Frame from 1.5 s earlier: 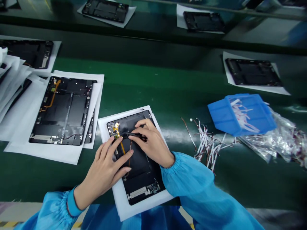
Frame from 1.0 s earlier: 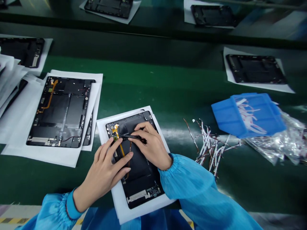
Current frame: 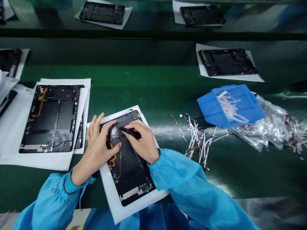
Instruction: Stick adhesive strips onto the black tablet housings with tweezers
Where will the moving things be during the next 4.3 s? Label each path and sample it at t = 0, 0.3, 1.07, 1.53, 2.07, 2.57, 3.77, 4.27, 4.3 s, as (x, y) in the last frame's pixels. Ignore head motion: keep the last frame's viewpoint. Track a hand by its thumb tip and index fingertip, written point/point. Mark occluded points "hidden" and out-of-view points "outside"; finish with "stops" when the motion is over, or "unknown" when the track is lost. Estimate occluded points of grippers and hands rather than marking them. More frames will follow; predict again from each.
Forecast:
black tweezers: (130, 132) (133, 146) (141, 152) (134, 148) outside outside outside outside outside
white strip backing paper: hidden hidden hidden hidden (154, 208) (162, 203) (158, 201) stops
left hand: (117, 141)/(116, 124) (118, 137)/(114, 122) (112, 135)/(111, 122) (115, 198)/(121, 194) outside outside outside/(174, 225) outside/(175, 224) (161, 229)/(174, 224)
right hand: (125, 130)/(123, 130) (132, 143)/(121, 134) (138, 151)/(128, 144) (133, 155)/(130, 156) outside outside/(173, 224) outside/(164, 217) (191, 225)/(165, 212) (190, 224)/(165, 213)

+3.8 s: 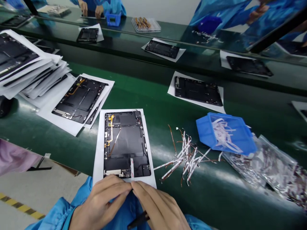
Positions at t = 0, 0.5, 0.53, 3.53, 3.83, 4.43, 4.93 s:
black tweezers: (139, 220) (146, 207) (146, 206) hidden (145, 169) stops
left hand: (125, 190)/(138, 185) (127, 187)/(138, 184) (127, 188)/(138, 184) (132, 126)/(131, 126) (130, 126)/(129, 127) stops
right hand: (145, 200)/(133, 181) (151, 194)/(135, 179) (150, 192)/(135, 179) unknown

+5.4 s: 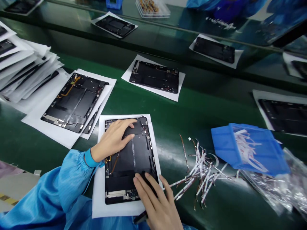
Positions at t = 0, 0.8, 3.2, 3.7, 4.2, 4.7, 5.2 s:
black tweezers: (141, 218) (183, 130) hidden (258, 139) (196, 137) (298, 164) (216, 163)
black tablet housing on white foam sheet: (130, 160) (132, 161) (109, 45) stops
black tablet housing on white foam sheet: (154, 77) (154, 77) hidden (125, 157) (127, 163) stops
left hand: (131, 134)/(137, 123) (123, 120)/(126, 114) unknown
right hand: (151, 195)/(133, 177) (170, 121)/(164, 116) unknown

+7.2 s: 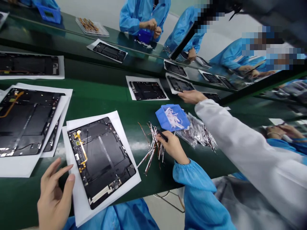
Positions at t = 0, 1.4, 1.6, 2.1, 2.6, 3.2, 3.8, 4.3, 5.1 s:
black tweezers: (163, 136) (188, 119) (174, 136) (142, 135) (143, 179) (108, 197) (113, 191) (124, 175) (121, 180)
thin copper-colored adhesive strip: hidden hidden hidden hidden (134, 159) (112, 175) (88, 193) (81, 195) (75, 205)
left hand: (74, 175)/(72, 167) (73, 175)/(72, 167) (76, 174)/(76, 167) (74, 175)/(76, 168) (100, 197)/(101, 187) (100, 200)/(104, 203) (100, 194)/(103, 200) (97, 199)/(102, 201) (101, 197)/(107, 187)
right hand: (156, 134)/(157, 137) (185, 116)/(183, 117) (165, 130)/(164, 130) (148, 138)/(148, 139) (131, 172)/(132, 180) (108, 195)/(108, 207) (108, 191)/(104, 195) (125, 165)/(117, 180) (112, 189)/(116, 184)

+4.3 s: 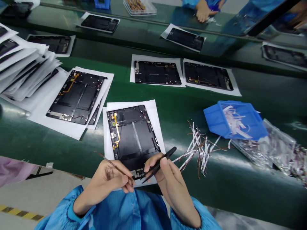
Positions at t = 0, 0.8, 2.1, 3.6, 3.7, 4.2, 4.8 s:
black tweezers: (159, 164) (155, 168) (141, 153) (140, 153) (139, 154) (120, 159) (139, 178)
thin copper-colored adhesive strip: (115, 166) (109, 172) (127, 139) (125, 138) (121, 139) (99, 183) (116, 169)
white strip backing paper: hidden hidden hidden hidden hidden (103, 179) (120, 181)
left hand: (130, 176)/(132, 179) (131, 176)/(136, 169) (109, 160)/(113, 160) (113, 156)/(113, 154) (113, 156)/(114, 150) (104, 184)/(111, 174) (115, 170)/(119, 170)
right hand: (162, 155)/(150, 166) (145, 173)/(148, 169) (127, 154)/(132, 152) (126, 154)/(129, 151) (126, 154)/(129, 152) (116, 158)/(120, 156) (119, 173)/(121, 167)

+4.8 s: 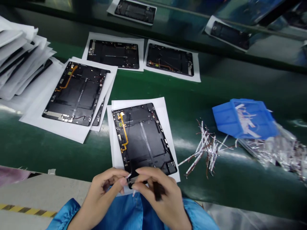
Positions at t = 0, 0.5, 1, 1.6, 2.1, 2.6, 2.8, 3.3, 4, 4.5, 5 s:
black tweezers: (157, 190) (145, 191) outside (181, 162) (152, 148) (147, 129) (146, 128) (144, 128) (141, 127) (138, 127) (137, 127)
thin copper-colored adhesive strip: (128, 177) hidden hidden hidden (133, 153) (133, 147) (132, 147) (132, 146) stops
white strip backing paper: (134, 191) (187, 180) (248, 166) hidden hidden hidden hidden hidden hidden hidden hidden
left hand: (126, 177)/(130, 177) (129, 178)/(135, 181) (127, 171)/(141, 164) (122, 182)/(127, 141) (118, 183)/(121, 152) (118, 189)/(128, 161) (118, 191)/(128, 160) (120, 190)/(128, 160) (122, 188)/(131, 158) (119, 175)/(130, 158) (122, 176)/(131, 159)
right hand: (133, 183)/(135, 177) (136, 177)/(134, 181) (290, 142)/(300, 145) (172, 151)/(168, 140) (139, 146)/(136, 148) (136, 130)/(136, 130) (135, 129)/(136, 129) (135, 128)/(135, 128) (136, 127)/(135, 128) stops

